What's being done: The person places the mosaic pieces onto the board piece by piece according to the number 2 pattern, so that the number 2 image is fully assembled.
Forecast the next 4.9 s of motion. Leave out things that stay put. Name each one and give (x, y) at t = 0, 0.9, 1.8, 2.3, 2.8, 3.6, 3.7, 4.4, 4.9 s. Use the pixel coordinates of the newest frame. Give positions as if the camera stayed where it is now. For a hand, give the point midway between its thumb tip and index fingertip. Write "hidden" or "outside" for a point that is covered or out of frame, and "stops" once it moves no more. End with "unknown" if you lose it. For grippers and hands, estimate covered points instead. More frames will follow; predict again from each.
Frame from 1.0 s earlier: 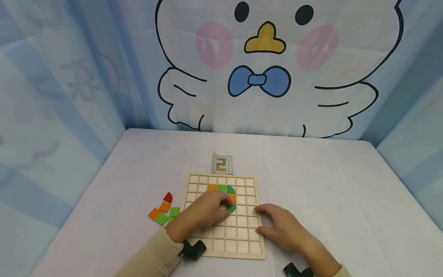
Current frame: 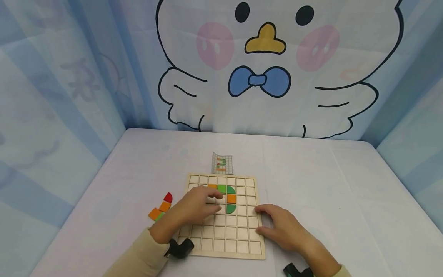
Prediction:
left hand: (223, 202) (195, 196) (173, 200) (168, 203) stops

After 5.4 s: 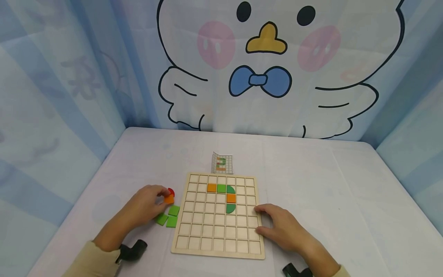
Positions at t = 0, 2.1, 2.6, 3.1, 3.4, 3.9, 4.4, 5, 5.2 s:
orange square tile: (169, 199) (205, 198) (209, 200) (212, 202) (214, 202) (216, 204) (216, 206) stops
left hand: (172, 200) (207, 199) (211, 199) (213, 200) (215, 200) (216, 202) (217, 204) stops

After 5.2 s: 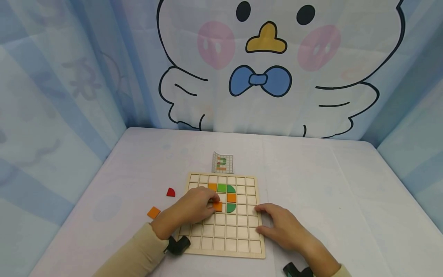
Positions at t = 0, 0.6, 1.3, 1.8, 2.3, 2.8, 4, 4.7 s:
left hand: (219, 205) (220, 205) (221, 206) (221, 206) (221, 206) (221, 207) (207, 196) (189, 188)

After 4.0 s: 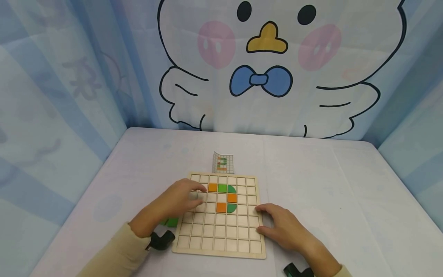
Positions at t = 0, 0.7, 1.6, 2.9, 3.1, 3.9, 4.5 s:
left hand: (207, 196) (189, 188) (178, 189) stops

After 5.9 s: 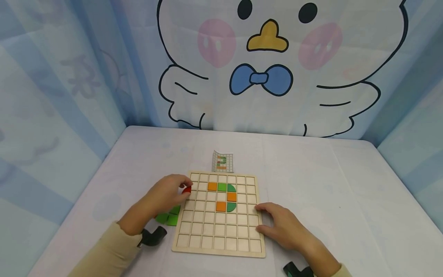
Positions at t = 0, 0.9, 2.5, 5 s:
red quarter-circle tile: (187, 190) (200, 195) (210, 202) (212, 204)
left hand: (193, 190) (206, 195) (216, 202) (218, 205)

